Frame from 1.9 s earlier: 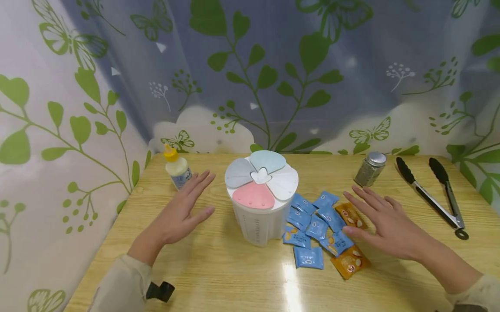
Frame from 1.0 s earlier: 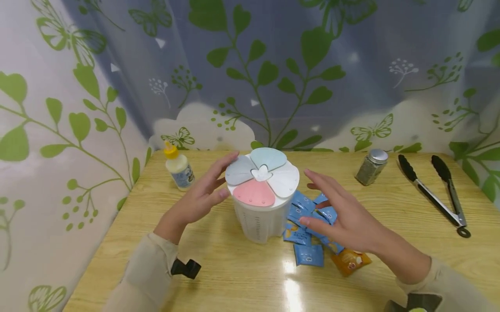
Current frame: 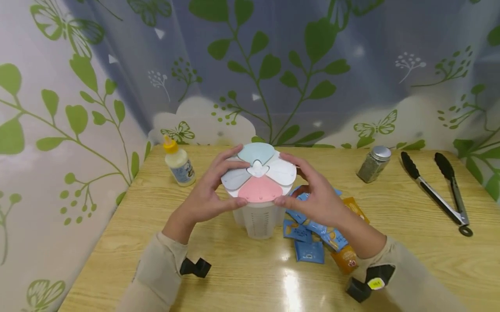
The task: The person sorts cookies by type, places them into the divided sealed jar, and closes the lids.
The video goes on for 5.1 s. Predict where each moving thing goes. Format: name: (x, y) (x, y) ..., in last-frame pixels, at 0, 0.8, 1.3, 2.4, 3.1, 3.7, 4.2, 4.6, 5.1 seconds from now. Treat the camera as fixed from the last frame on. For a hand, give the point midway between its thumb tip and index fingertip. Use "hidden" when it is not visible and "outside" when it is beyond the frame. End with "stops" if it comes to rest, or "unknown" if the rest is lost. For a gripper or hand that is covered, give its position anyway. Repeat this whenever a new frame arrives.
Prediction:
orange cookie packet: (355, 211) (355, 211) (355, 211) (347, 211) (355, 211) (364, 209) (349, 207) (332, 199) (307, 178)
left hand: (249, 182) (243, 163) (240, 159) (239, 163) stops
right hand: (277, 175) (277, 160) (301, 166) (344, 208) (349, 208) (354, 199) (342, 197) (329, 190) (312, 170)

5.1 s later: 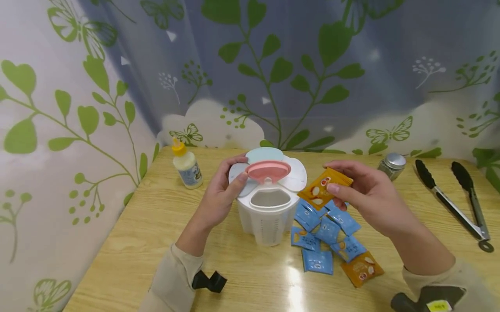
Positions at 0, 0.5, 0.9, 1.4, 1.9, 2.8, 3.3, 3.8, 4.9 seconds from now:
orange cookie packet: (325, 189) (293, 178) (282, 188) (273, 193) hidden hidden hidden hidden hidden
orange cookie packet: (362, 270) (362, 270) (362, 270) (362, 270) (362, 270) (362, 270) (358, 270) (360, 260) (366, 255)
right hand: (324, 177) (297, 169) (284, 180) (284, 182) (300, 193) (352, 258) (355, 263) (351, 255) (363, 243)

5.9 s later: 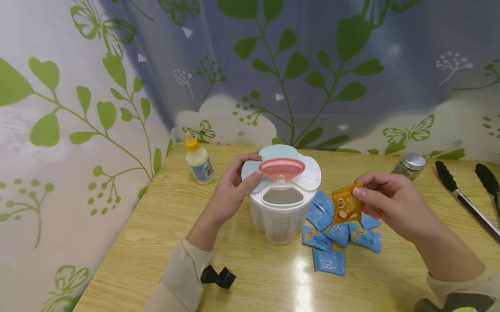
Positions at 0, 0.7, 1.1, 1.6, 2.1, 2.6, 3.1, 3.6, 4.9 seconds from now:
orange cookie packet: (348, 204) (294, 174) (289, 189) hidden hidden hidden hidden hidden hidden
left hand: (259, 166) (260, 165) (260, 166) (260, 167) (262, 167) (268, 172) (267, 175) (268, 175) (259, 170)
right hand: (351, 192) (306, 169) (302, 183) (308, 177) (305, 179) (300, 185) (305, 171) (306, 173) (302, 198)

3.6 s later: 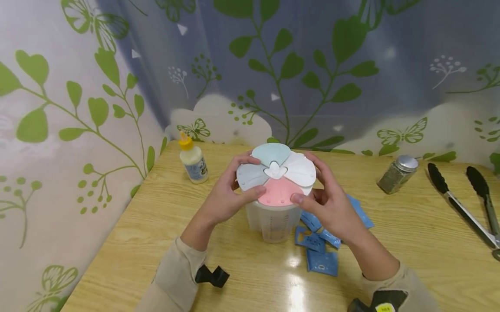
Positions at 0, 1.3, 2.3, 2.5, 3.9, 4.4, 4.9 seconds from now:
left hand: (262, 175) (253, 170) (262, 190) (262, 186) (259, 179) (259, 180) (258, 176)
right hand: (300, 174) (295, 199) (293, 192) (295, 189) (325, 175) (343, 190) (349, 199)

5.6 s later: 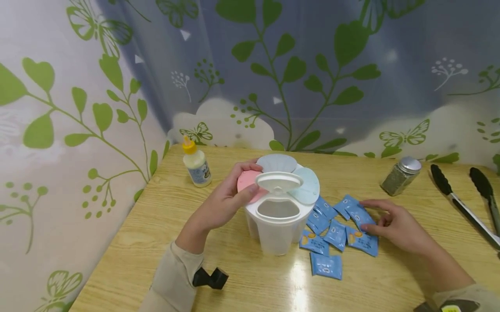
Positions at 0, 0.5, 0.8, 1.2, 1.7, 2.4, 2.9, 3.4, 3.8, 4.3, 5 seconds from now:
blue cookie packet: (361, 217) (364, 216) (366, 219) (366, 215) (363, 212) hidden (291, 184) (279, 201) hidden hidden hidden
right hand: (355, 211) (356, 210) (358, 209) (362, 205) (359, 204) (346, 188) (306, 182) (294, 197) (298, 200) (330, 199) (345, 215)

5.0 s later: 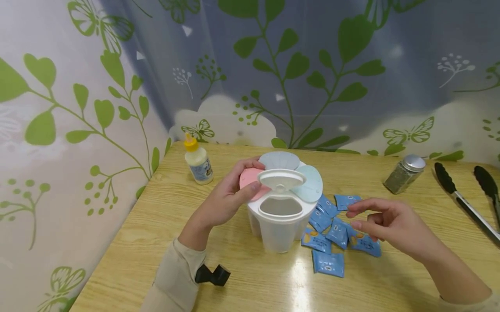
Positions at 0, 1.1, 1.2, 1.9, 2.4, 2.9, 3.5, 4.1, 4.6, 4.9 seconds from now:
blue cookie packet: (365, 244) (363, 242) (362, 242) (368, 245) (365, 243) (352, 239) (334, 208) (289, 199) hidden hidden
right hand: (348, 213) (354, 231) (355, 232) (360, 234) (363, 233) (353, 228) (339, 204) (300, 197) (300, 201) (319, 199)

